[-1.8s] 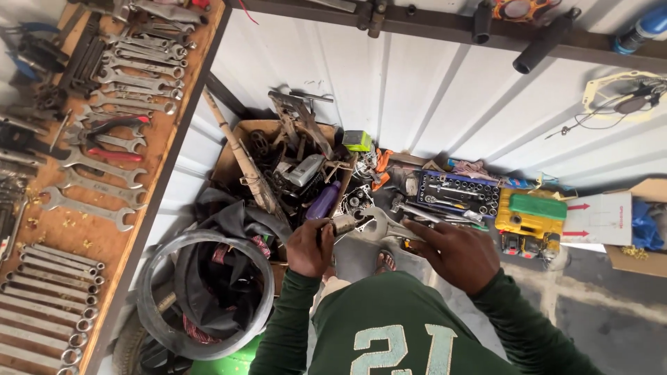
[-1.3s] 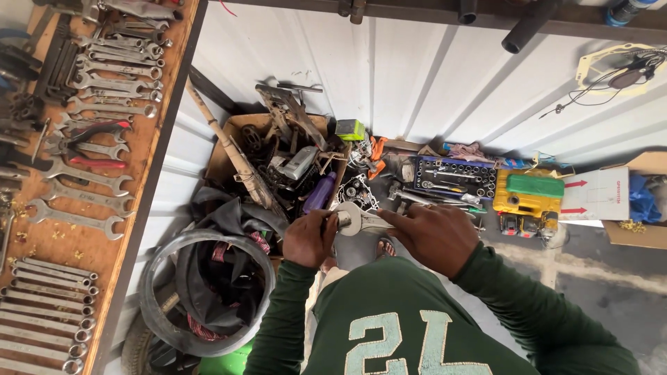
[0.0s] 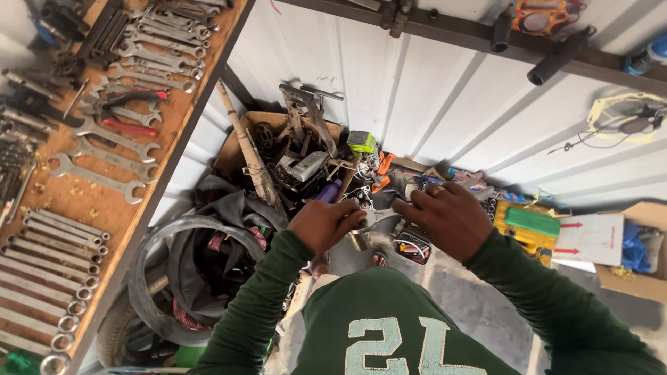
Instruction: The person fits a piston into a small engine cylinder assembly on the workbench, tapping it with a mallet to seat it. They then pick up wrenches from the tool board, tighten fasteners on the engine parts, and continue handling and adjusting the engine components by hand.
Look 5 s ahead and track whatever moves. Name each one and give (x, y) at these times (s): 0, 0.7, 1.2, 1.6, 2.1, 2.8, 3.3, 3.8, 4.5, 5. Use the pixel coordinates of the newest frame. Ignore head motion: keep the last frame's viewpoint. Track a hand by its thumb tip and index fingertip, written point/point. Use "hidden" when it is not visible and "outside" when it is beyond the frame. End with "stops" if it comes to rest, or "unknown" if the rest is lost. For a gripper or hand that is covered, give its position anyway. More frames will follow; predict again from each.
large silver open-ended wrench: (396, 211) (404, 216) (480, 194) (443, 210) (424, 189) (422, 190) (449, 212) (429, 204) (428, 199) (415, 202)
silver cylindrical puller tool: (357, 235) (365, 243) (362, 229) (367, 227) (368, 225) (366, 222) (364, 224) (364, 221) (369, 240) (353, 207)
left hand: (362, 215)/(356, 211) (365, 220)/(365, 220) (355, 218)/(355, 213) (356, 217)/(357, 210) (363, 226)/(364, 203) (358, 222)/(362, 205) (352, 217)/(358, 200) (355, 218)/(357, 198) (363, 231)/(366, 205) (339, 199)/(339, 184)
right hand: (410, 222)/(396, 205) (403, 223)/(411, 215) (460, 196)/(452, 193) (453, 196)/(456, 190) (431, 174)/(431, 170) (431, 176)/(431, 171) (467, 196)/(474, 177) (450, 194)/(461, 188) (438, 185)/(444, 178) (423, 199)/(422, 191)

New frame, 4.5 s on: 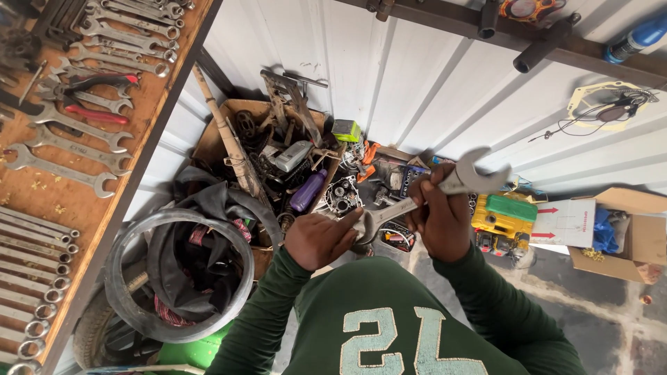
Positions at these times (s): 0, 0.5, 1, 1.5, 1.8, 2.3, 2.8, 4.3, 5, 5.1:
large silver open-ended wrench: (419, 200) (406, 204) (418, 195) (387, 195) (391, 207) (382, 217) (339, 217) (368, 213) (405, 202) (425, 186)
silver cylindrical puller tool: (360, 242) (344, 208) (350, 219) (356, 227) (354, 236) (344, 243) (328, 215) (340, 203) (319, 212) (317, 215)
left hand: (353, 232)/(357, 206) (329, 199)/(329, 184) (341, 208)/(343, 191) (355, 220)/(359, 194) (356, 217)/(358, 194) (352, 226)/(349, 215) (327, 197)/(317, 204) (327, 199)/(333, 207) (296, 205)/(308, 221) (295, 208)/(308, 224)
right hand: (429, 186)/(435, 179) (414, 200)/(413, 193) (391, 204)/(387, 189) (375, 211)/(364, 203) (369, 216)/(365, 209) (358, 230)/(363, 231) (335, 228)/(342, 218) (354, 193)/(349, 208) (403, 178)/(399, 173) (428, 158)/(423, 153)

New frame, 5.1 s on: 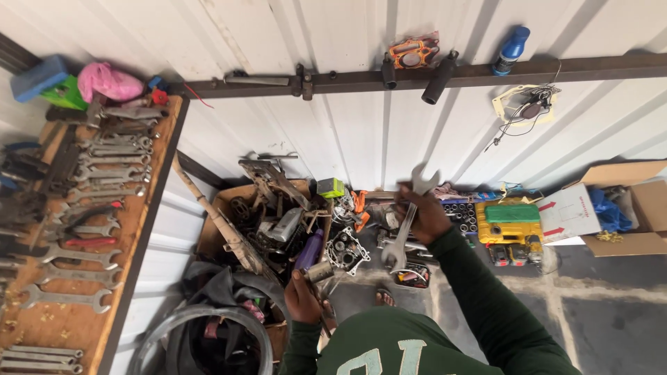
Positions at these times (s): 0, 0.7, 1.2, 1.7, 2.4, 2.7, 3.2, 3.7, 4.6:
large silver open-ended wrench: (409, 220) (374, 266) (357, 253) (473, 186) (490, 88) (484, 89) (475, 96) (449, 154) (361, 206)
silver cylindrical puller tool: (319, 272) (340, 269) (322, 243) (443, 152) (478, 35) (473, 37) (477, 43) (462, 88) (462, 88)
short black cylindrical puller tool: (389, 73) (389, 73) (389, 73) (389, 73) (389, 73) (389, 73) (389, 73) (381, 60) (324, 200)
left hand: (295, 272)/(311, 284) (325, 258)/(335, 270) (294, 255)/(302, 256) (288, 264)/(293, 268) (308, 248)/(311, 252) (326, 222)/(324, 233) (383, 111)/(370, 122) (385, 69)/(383, 84) (327, 216)/(331, 210)
right hand: (403, 194)/(397, 190) (359, 260)/(358, 269) (345, 241)/(343, 246) (468, 170)/(471, 167) (501, 54)/(486, 70) (485, 60)/(475, 71) (474, 66)/(476, 73) (433, 146)/(428, 152) (357, 211)/(355, 198)

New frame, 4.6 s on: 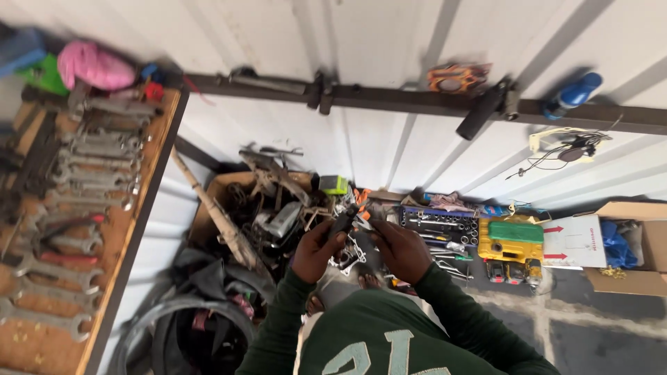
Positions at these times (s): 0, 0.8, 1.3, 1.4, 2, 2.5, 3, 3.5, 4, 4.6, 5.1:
large silver open-ended wrench: (377, 231) (342, 262) (348, 262) (351, 254) (378, 248) (368, 253) (371, 249) (373, 251) (374, 255) (369, 255) (357, 261)
short black cylindrical puller tool: (341, 225) (306, 277) (309, 271) (304, 265) (295, 270) (309, 271) (298, 270) (307, 272) (315, 277) (320, 282) (301, 286)
left hand: (340, 237)/(343, 229) (319, 287)/(311, 268) (322, 283)/(319, 265) (309, 278)/(317, 265) (290, 275)/(314, 268) (308, 276)/(329, 275) (295, 271)/(319, 280) (307, 271)/(326, 284) (320, 274)/(329, 289) (335, 295)/(333, 289) (325, 289)/(312, 260)
right hand: (374, 237)/(371, 221) (345, 269)/(337, 254) (351, 265)/(344, 252) (355, 261)/(356, 256) (418, 233)/(408, 248) (404, 249)/(397, 259) (402, 239)/(392, 253) (401, 243)/(394, 256) (397, 247)/(391, 258) (386, 234)/(380, 250) (370, 244)/(364, 258)

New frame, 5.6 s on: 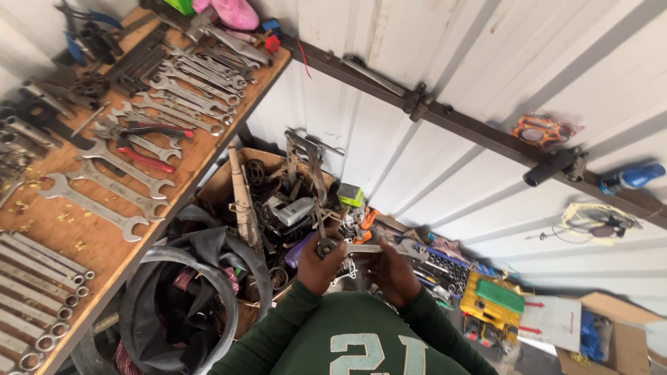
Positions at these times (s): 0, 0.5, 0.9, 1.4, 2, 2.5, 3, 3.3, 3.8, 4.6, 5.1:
large silver open-ended wrench: (375, 249) (352, 258) (359, 251) (363, 248) (355, 240) (357, 244) (356, 244) (344, 261) (341, 243) (316, 239) (276, 283)
short black cylindrical puller tool: (325, 248) (316, 241) (336, 241) (338, 237) (338, 220) (341, 218) (347, 216) (341, 221) (306, 229) (287, 243) (272, 235)
left hand: (346, 249)/(342, 239) (333, 239)/(330, 242) (354, 266)/(336, 229) (360, 248)/(343, 213) (323, 213)/(338, 200) (327, 217)/(335, 213) (334, 212)/(345, 207) (335, 212)/(344, 215) (309, 223)/(316, 224) (300, 245)/(296, 246) (285, 229)/(281, 230)
right hand: (382, 239)/(362, 252) (352, 265)/(348, 252) (360, 260)/(356, 251) (358, 255)/(357, 251) (356, 259)/(360, 224) (356, 260)/(361, 227) (354, 263)/(355, 232) (351, 264)/(343, 256) (351, 228)/(347, 252) (329, 225)/(328, 228) (287, 294)/(276, 287)

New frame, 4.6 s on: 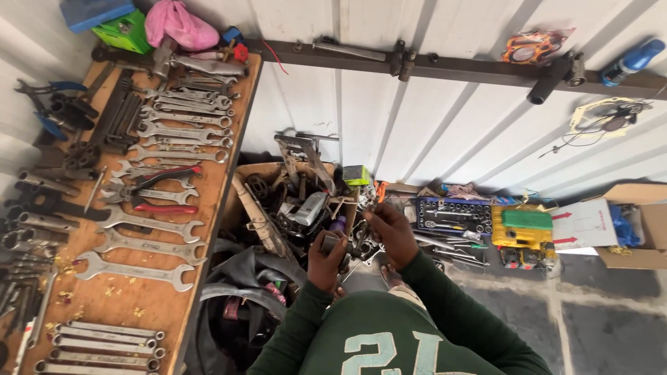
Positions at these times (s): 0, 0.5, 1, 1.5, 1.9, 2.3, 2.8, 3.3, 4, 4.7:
large silver open-ended wrench: (360, 231) (336, 284) (340, 281) (335, 283) (350, 233) (336, 281) (357, 231) stops
short black cylindrical puller tool: (332, 244) (316, 240) (316, 245) (317, 241) stops
left hand: (346, 242)/(341, 244) (326, 231)/(323, 233) (322, 237)/(324, 240) (322, 231)/(328, 231) (330, 237)/(334, 240) (326, 234)/(328, 234) (333, 238)/(337, 238) (328, 233)/(334, 237) (333, 234)/(340, 238) (327, 234)/(333, 237)
right hand: (368, 215)/(367, 218) (349, 292)/(337, 288) (344, 261)/(335, 248) (347, 286)/(337, 285) (359, 235)/(348, 220) (346, 288)/(339, 286) (365, 234)/(356, 216) (350, 250)/(351, 226) (366, 243)/(358, 214) (364, 232)/(352, 218)

